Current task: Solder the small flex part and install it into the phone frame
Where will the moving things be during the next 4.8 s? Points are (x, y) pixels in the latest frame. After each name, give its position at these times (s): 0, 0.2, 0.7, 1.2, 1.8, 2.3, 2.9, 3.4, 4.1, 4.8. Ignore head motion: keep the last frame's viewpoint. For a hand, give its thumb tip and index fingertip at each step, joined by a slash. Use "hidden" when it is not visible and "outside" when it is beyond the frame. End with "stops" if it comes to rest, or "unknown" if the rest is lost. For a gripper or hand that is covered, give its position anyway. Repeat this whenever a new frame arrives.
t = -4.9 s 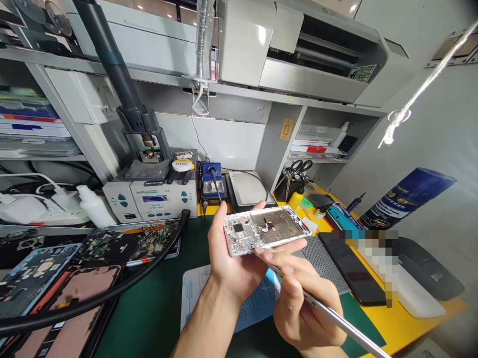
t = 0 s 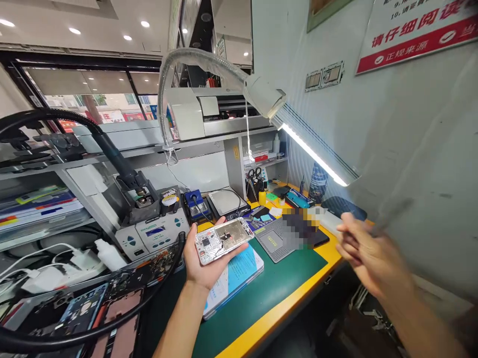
silver phone frame: (224, 240) (226, 242) (229, 243) (229, 243) (230, 244) (232, 245) (232, 245) (230, 243) (223, 236) (219, 225)
slim silver metal tool: (377, 227) (301, 202) hidden hidden hidden hidden hidden hidden hidden hidden
left hand: (198, 224)/(222, 220) (198, 225)/(223, 220) (205, 225)/(227, 222) (205, 224)/(228, 221) (206, 225)/(229, 222) (208, 226)/(231, 222) (209, 226)/(231, 223) (206, 224)/(228, 221) (204, 224)/(217, 224) (213, 242)/(213, 225)
right hand: (337, 214)/(330, 221) (289, 192)/(287, 203) (251, 171)/(254, 169) (250, 175)/(253, 174) (255, 163)/(259, 160) (256, 166)/(258, 162) (253, 170)/(255, 167) (262, 175)/(264, 176) (236, 215)/(235, 228) (238, 218)/(235, 221)

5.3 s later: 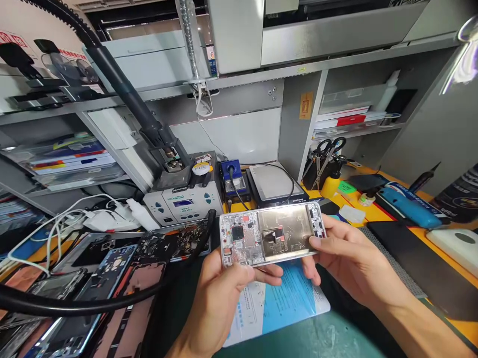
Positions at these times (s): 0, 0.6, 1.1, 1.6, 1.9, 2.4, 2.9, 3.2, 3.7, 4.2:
silver phone frame: (272, 235) (274, 236) (274, 245) (260, 290) (237, 259) (226, 251) (268, 259) (261, 254) (225, 237) (228, 238)
left hand: (253, 265)/(268, 251) (257, 263)/(270, 258) (234, 234)/(266, 234) (253, 244)/(287, 265) (223, 232)/(253, 230) (226, 240)/(241, 227) (258, 241)/(275, 244) (251, 240)/(268, 239) (237, 247)/(236, 232) (242, 255)/(237, 242)
right hand: (306, 237)/(298, 234) (308, 236)/(297, 232) (306, 234)/(297, 230) (275, 229)/(278, 243) (316, 255)/(313, 266) (364, 310)/(358, 284) (357, 315)/(346, 295) (361, 314)/(349, 289) (359, 311)/(348, 301) (361, 316)/(351, 308)

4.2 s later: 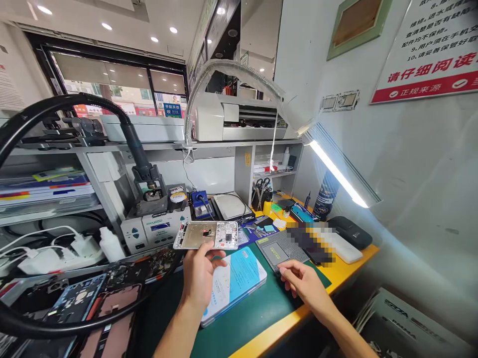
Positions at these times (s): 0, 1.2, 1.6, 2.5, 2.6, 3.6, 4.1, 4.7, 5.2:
silver phone frame: (207, 235) (221, 241) (221, 243) (221, 245) (221, 244) (219, 244) (222, 246) (226, 249) (228, 251)
left hand: (216, 241)/(212, 238) (239, 249)/(235, 229) (241, 250)/(231, 227) (241, 251)/(235, 230) (240, 251)/(235, 230) (238, 248)/(233, 228) (241, 252)/(233, 231) (243, 259)/(245, 246) (244, 262)/(242, 243)
right hand: (277, 266)/(277, 271) (257, 234)/(254, 222) (255, 238)/(246, 227) (254, 239)/(245, 228) (253, 239)/(245, 228) (253, 244)/(241, 228) (255, 236)/(260, 218) (250, 231)/(249, 225) (252, 231)/(249, 230)

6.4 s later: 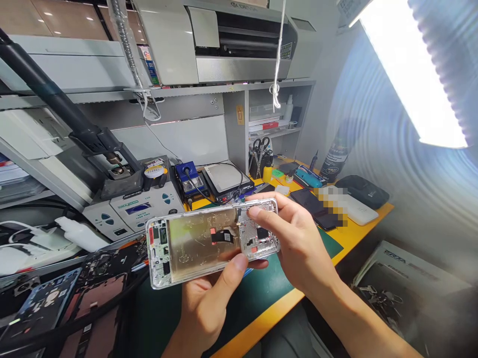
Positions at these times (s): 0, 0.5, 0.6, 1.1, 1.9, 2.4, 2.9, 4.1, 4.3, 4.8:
left hand: (246, 253)/(250, 244) (244, 252)/(248, 243) (244, 252)/(248, 243) (240, 248)/(243, 240) (241, 248)/(246, 238) (241, 248)/(245, 238) (243, 249)/(247, 242) (242, 249)/(246, 244) (241, 247)/(243, 235) (243, 244)/(241, 228)
right hand: (249, 208)/(246, 207) (251, 206)/(248, 208) (250, 205)/(248, 210) (246, 203)/(250, 212) (247, 207)/(249, 212) (247, 206)/(249, 213) (247, 206)/(250, 214) (245, 210)/(249, 211) (249, 214)/(258, 187) (249, 226)/(243, 216)

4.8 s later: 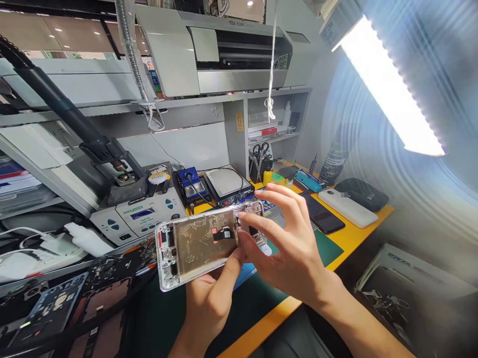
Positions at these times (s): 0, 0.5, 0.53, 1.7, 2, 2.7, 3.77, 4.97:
silver phone frame: (212, 244) (213, 245) (213, 245) (218, 239) (219, 238) (209, 232) (242, 264) (232, 262)
left hand: (243, 247)/(241, 232) (248, 247)/(246, 238) (248, 247)/(246, 239) (241, 250)/(236, 227) (241, 250)/(236, 227) (231, 239)/(225, 225) (251, 276)/(253, 276) (220, 276)/(213, 244)
right hand: (248, 229)/(242, 220) (260, 218)/(257, 219) (261, 216)/(258, 217) (260, 192)/(260, 205) (261, 194)/(260, 207) (296, 205)/(289, 219) (293, 245)/(301, 268) unknown

